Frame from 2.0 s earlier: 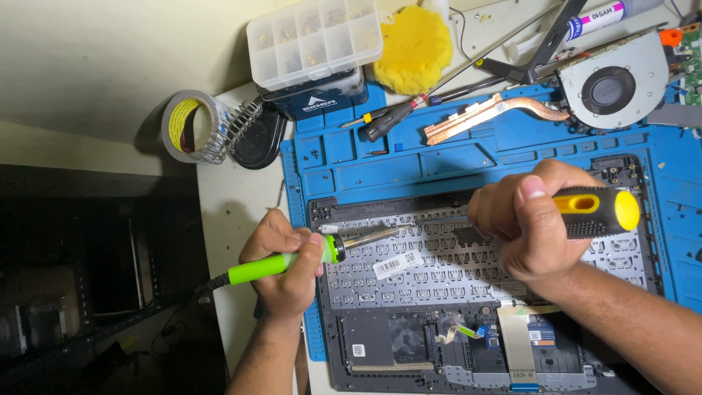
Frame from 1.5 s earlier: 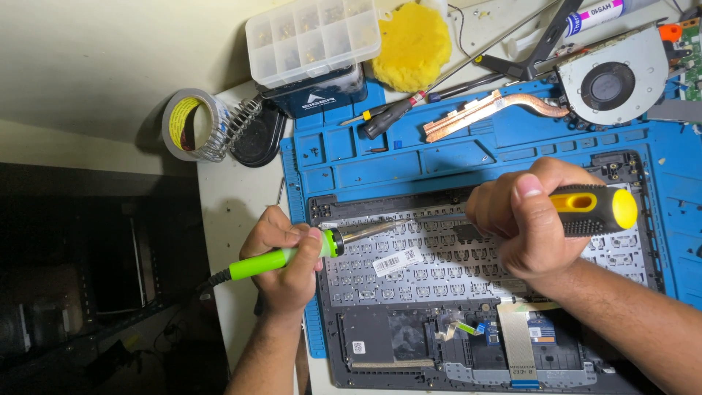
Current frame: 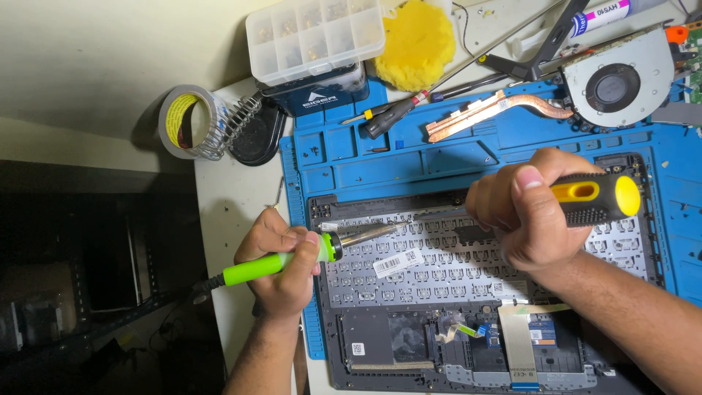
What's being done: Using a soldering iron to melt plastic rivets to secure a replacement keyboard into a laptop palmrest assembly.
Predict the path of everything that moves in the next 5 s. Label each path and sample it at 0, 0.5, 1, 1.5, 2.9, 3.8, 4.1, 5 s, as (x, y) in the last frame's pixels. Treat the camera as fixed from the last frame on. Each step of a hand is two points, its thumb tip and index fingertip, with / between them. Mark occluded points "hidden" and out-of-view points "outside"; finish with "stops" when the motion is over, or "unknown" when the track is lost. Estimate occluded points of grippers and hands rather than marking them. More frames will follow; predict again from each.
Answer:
green-handled soldering iron: (326, 247) (329, 246) (331, 243) (329, 242) (328, 241) (328, 240) (309, 242) (284, 244)
left hand: (308, 234)/(292, 255) (312, 232)/(296, 253) (311, 231)/(295, 252) (312, 229)/(295, 251) (311, 229)/(293, 249) (311, 229)/(294, 248) (291, 229)/(276, 249) (263, 235)/(244, 257)
right hand: (521, 171)/(530, 204) (521, 177)/(525, 209) (522, 181)/(526, 213) stops

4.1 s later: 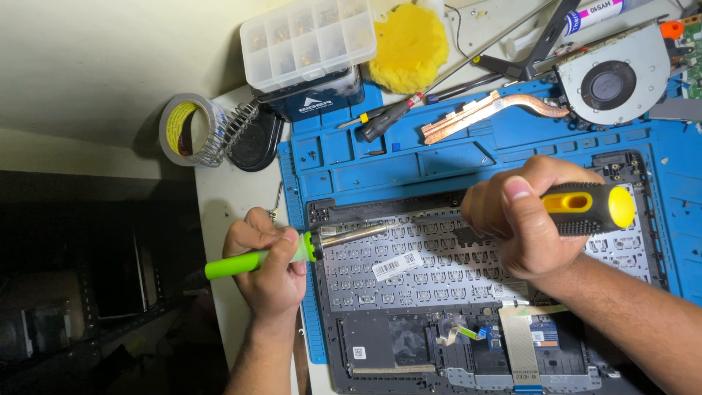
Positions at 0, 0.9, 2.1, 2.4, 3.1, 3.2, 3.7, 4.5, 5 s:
green-handled soldering iron: (306, 247) (281, 249) (282, 249) (283, 250) (281, 252) (280, 251) (284, 249) (303, 252) (326, 255)
large black and yellow screwdriver: (560, 210) (560, 212) (561, 213) (560, 213) (564, 203) (568, 204) (690, 219) (652, 212) (637, 219)
left hand: (289, 234)/(273, 254) (260, 240)/(242, 263) (260, 242)/(243, 265) (261, 242)/(243, 266) (259, 245)/(243, 268) (258, 245)/(240, 267) (262, 239)/(244, 262) (284, 242)/(267, 262) (309, 243)/(293, 262)
right hand: (512, 181)/(522, 215) (513, 184)/(521, 218) (514, 184)/(519, 219) (513, 184)/(518, 219) (518, 175)/(528, 211) (523, 176)/(529, 210) (621, 185)/(626, 221) (594, 180)/(601, 222) (589, 187)/(593, 217)

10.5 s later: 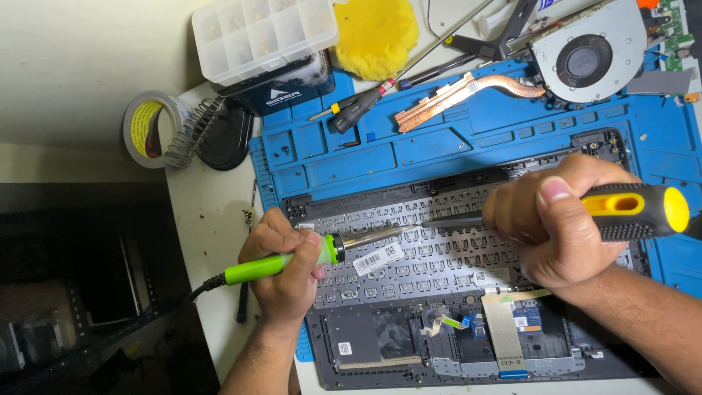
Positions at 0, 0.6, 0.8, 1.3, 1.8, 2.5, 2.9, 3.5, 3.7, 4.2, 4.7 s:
green-handled soldering iron: (328, 249) (331, 249) (328, 252) (284, 256) (268, 249) (276, 266) (283, 270) (280, 268) (280, 268) (278, 264) (285, 264)
large black and yellow screwdriver: (602, 212) (601, 211) (601, 210) (600, 213) (601, 210) (601, 214) (602, 212) (604, 210) (603, 203) (644, 236) (620, 230)
left hand: (310, 237)/(293, 259) (313, 238)/(298, 259) (308, 240)/(293, 260) (265, 252)/(252, 258) (241, 254)/(236, 259) (256, 256)/(236, 271) (268, 257)/(242, 274) (262, 256)/(241, 275) (263, 257)/(242, 275) (259, 253)/(240, 271) (264, 250)/(247, 267)
right hand: (553, 180)/(555, 218) (551, 180)/(554, 215) (552, 180)/(554, 218) (549, 185)/(552, 222) (549, 181)/(553, 217) (552, 185)/(553, 220) (552, 184)/(553, 220) (552, 182)/(555, 217) (554, 174)/(561, 210) (587, 202)/(584, 235) (562, 203)/(571, 235)

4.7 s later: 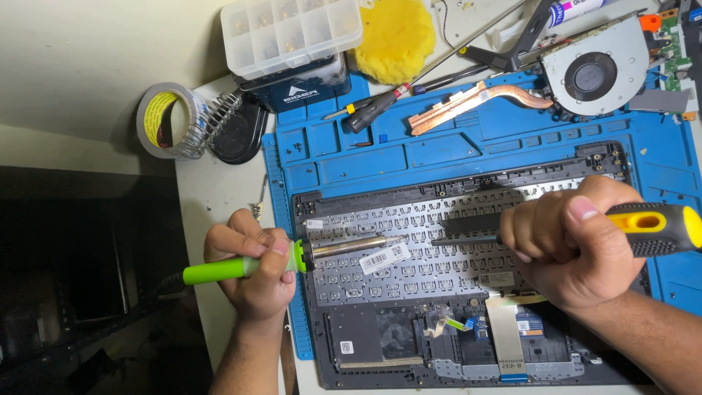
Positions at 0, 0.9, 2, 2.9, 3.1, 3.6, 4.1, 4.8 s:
green-handled soldering iron: (297, 256) (338, 257) (342, 256) (341, 257) (341, 256) (341, 256) (322, 256) (291, 257)
large black and yellow screwdriver: (630, 229) (608, 238) (610, 233) stops
left hand: (277, 241)/(259, 257) (321, 242)/(303, 256) (326, 240)/(307, 260) (324, 240)/(307, 260) (322, 242)/(305, 260) (324, 239)/(305, 257) (302, 242)/(283, 259) (271, 244)/(250, 265)
right hand: (575, 203)/(582, 234) (558, 209)/(564, 245) (561, 203)/(566, 238) stops

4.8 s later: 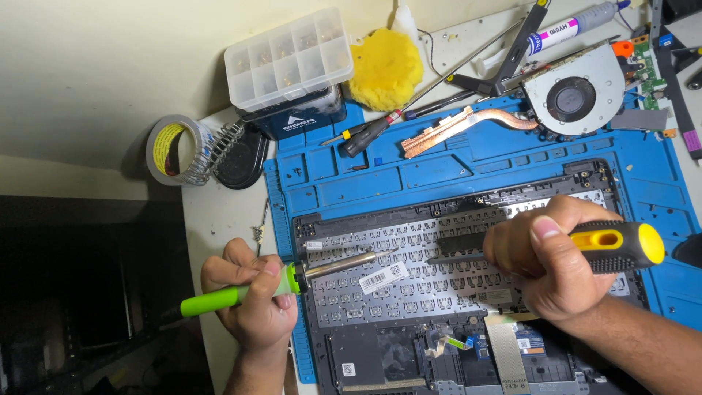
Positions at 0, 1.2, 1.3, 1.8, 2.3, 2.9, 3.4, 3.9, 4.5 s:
green-handled soldering iron: (290, 279) (286, 279) (285, 280) (285, 279) (284, 281) (286, 280) (288, 281) (320, 292) (340, 293)
large black and yellow screwdriver: (589, 246) (590, 249) (590, 248) (594, 249) (617, 252) (593, 269) (588, 291) (575, 291) (573, 288)
left hand: (271, 267)/(251, 287) (267, 268)/(246, 289) (267, 271)/(246, 288) (267, 272)/(245, 286) (265, 273)/(243, 287) (268, 269)/(245, 287) (268, 271)/(248, 288) (300, 277)/(283, 296) (325, 277)/(306, 294)
right hand: (540, 221)/(548, 255) (542, 222)/(551, 259) (542, 222)/(550, 256) (545, 223)/(553, 258) (563, 231)/(568, 263) (544, 250)/(548, 280) (538, 267)/(544, 301) (523, 264)/(535, 298) (522, 261)/(533, 292)

